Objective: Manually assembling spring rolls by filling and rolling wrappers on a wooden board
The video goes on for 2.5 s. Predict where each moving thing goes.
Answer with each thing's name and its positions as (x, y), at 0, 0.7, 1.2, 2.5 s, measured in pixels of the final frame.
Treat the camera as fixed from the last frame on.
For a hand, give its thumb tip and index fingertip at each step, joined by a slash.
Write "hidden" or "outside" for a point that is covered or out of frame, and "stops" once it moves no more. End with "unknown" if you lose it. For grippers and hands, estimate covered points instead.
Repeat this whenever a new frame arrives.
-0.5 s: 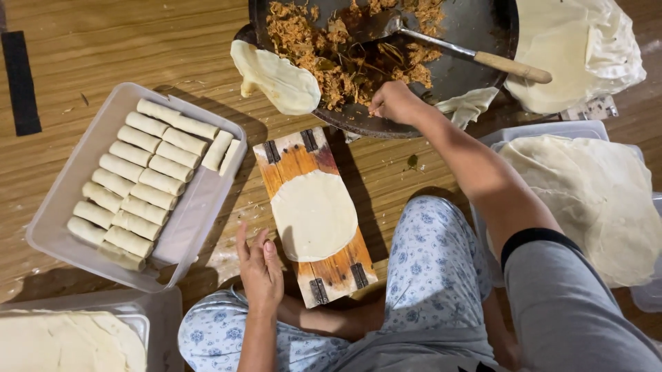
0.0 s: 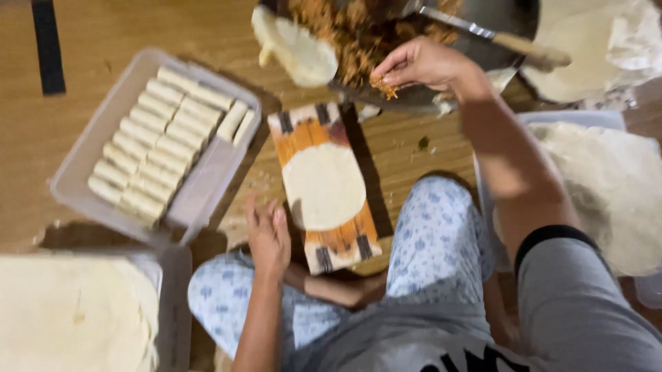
pinch of orange filling: (385, 87) (320, 212) stops
left hand: (281, 214)/(276, 204) (317, 220)/(312, 208) (310, 223)/(308, 216) (321, 233)/(323, 233)
right hand: (390, 83)/(376, 76) (325, 212)/(319, 207) (332, 208)/(333, 207) (338, 227)/(337, 212)

